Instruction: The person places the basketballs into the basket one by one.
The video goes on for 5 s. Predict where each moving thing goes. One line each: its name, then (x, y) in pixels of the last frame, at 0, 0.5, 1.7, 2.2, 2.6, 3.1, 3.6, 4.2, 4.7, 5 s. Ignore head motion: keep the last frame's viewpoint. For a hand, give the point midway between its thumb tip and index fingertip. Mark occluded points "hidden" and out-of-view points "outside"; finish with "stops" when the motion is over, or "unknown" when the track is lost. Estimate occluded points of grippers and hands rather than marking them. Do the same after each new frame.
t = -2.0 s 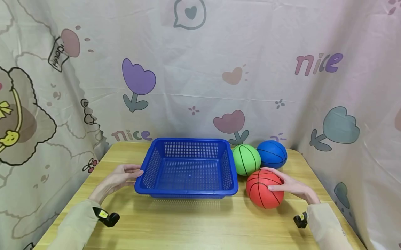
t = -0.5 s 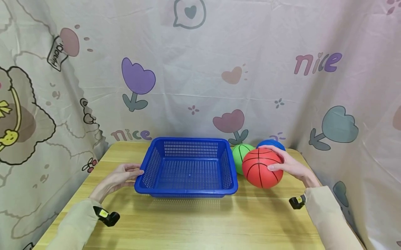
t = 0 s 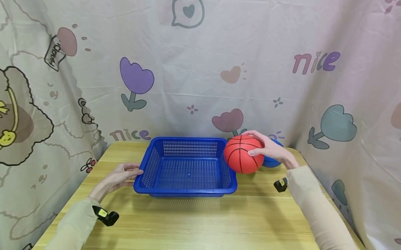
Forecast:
red basketball: (244, 154) (219, 147) (189, 149) (181, 152) (177, 155) (173, 156) (172, 157) (172, 156) stops
right hand: (242, 145) (216, 137) (184, 140) (177, 144) (173, 147) (170, 149) (168, 148) (168, 149) (169, 153) (168, 153)

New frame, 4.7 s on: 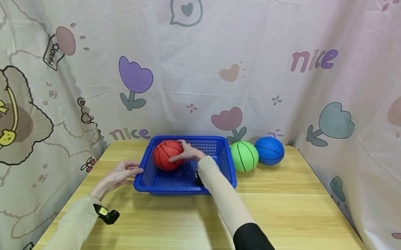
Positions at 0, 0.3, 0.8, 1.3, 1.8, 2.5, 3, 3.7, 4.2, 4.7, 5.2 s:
green basketball: (244, 156) (244, 156) (244, 156) (244, 156) (244, 156) (243, 157) (246, 160) (247, 166) (247, 166) (247, 166) (250, 164)
right hand: (168, 151) (168, 151) (168, 151) (175, 145) (225, 134) (243, 145) (243, 149) (241, 156) (240, 157) (241, 158) (246, 156)

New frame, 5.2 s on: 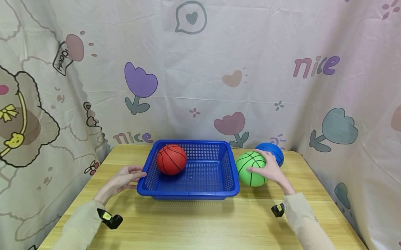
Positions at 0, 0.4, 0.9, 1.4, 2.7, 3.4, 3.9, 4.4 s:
green basketball: (253, 169) (256, 161) (241, 155) (215, 162) (195, 176) stops
right hand: (249, 160) (255, 152) (239, 146) (212, 152) (191, 164) (190, 169) stops

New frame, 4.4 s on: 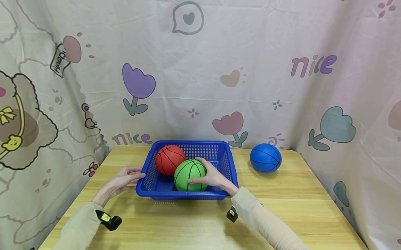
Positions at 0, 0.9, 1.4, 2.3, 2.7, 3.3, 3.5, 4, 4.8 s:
right hand: (188, 170) (195, 161) (246, 136) (263, 146) (263, 147) (264, 149) (266, 150) (265, 152) (267, 148)

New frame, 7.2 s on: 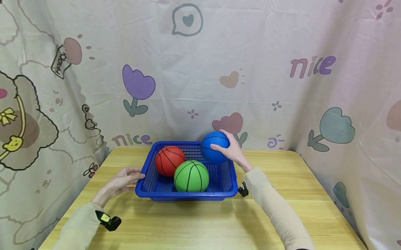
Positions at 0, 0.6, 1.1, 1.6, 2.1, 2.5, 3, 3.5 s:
blue basketball: (216, 147) (212, 153) (211, 155) (210, 157) stops
right hand: (213, 137) (209, 145) (209, 146) (209, 148) (210, 150) stops

